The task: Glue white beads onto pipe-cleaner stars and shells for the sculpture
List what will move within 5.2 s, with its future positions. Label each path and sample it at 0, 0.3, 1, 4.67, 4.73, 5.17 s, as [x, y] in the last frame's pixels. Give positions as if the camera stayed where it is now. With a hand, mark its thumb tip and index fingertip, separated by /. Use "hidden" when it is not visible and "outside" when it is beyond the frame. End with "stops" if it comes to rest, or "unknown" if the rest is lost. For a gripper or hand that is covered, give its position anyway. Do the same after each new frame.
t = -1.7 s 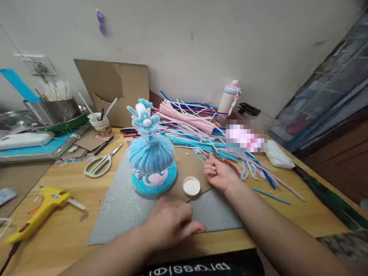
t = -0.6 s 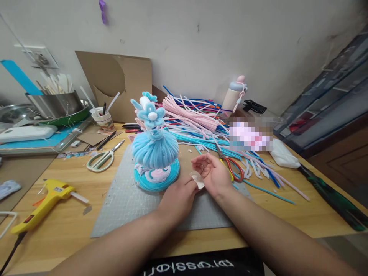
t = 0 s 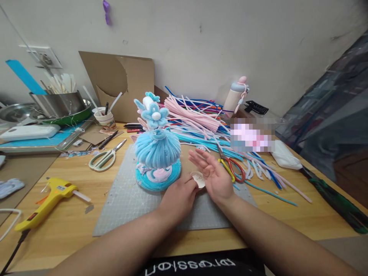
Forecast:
small white round lid: [198, 180] [199, 182] [127, 195] [127, 164] stops
blue pipe-cleaner sculpture: [158, 152] [158, 152] [157, 155] [173, 152] stops
yellow hot glue gun: [56, 192] [56, 192] [56, 192] hidden [121, 202] [194, 201]
handful of white beads: [199, 181] [199, 183] [128, 196] [127, 165] stops
left hand: [197, 187]/[201, 191] [196, 191]/[198, 196] [120, 209]/[126, 211] unknown
right hand: [209, 155]/[196, 151] [206, 153]/[200, 152] [163, 193]/[167, 181] [141, 269]/[132, 224] [128, 254]/[121, 219] [189, 219]/[181, 216]

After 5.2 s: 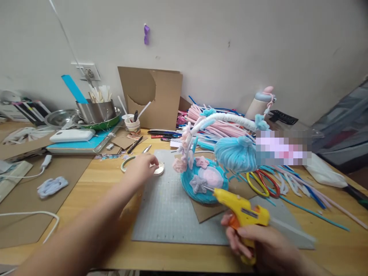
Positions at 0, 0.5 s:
yellow hot glue gun: [244, 212] [252, 203]
right hand: [237, 230]/[225, 226] [243, 213]/[236, 214]

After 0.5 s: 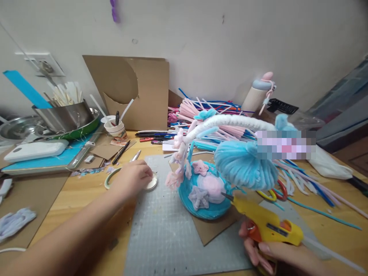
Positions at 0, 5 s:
yellow hot glue gun: [266, 225] [263, 239]
left hand: [149, 175]/[152, 178] [202, 218]/[202, 222]
right hand: [258, 240]/[247, 237] [235, 243]/[239, 246]

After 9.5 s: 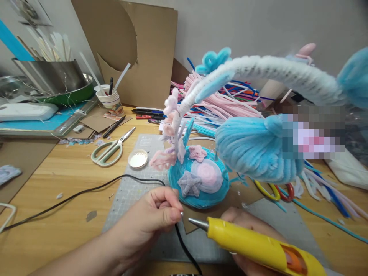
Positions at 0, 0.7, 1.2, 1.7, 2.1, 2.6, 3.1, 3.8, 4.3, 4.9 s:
yellow hot glue gun: hidden [270, 264] [270, 274] [234, 217] [229, 238] [229, 245] [221, 233] [213, 228] stops
single white bead: [182, 214] [181, 184] hidden hidden hidden hidden hidden hidden hidden hidden
left hand: [183, 211]/[177, 211] [185, 184]/[178, 184] [190, 172]/[184, 174] [188, 173]/[181, 173] [188, 179]/[183, 180] [192, 179]/[186, 179] [195, 174]/[190, 178] [195, 175]/[185, 178] [191, 176]/[184, 176] [191, 177]/[186, 177]

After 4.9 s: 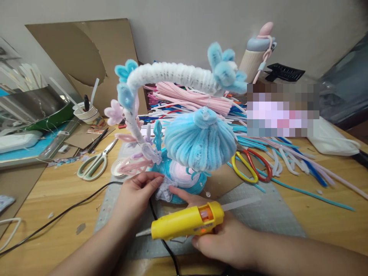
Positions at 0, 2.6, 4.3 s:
yellow hot glue gun: [187, 222] [198, 225] [206, 226]
left hand: [165, 178]/[164, 178] [161, 191]/[166, 182] [110, 169]/[113, 169]
right hand: [197, 242]/[170, 190] [194, 232]/[172, 217] [196, 240]/[184, 239]

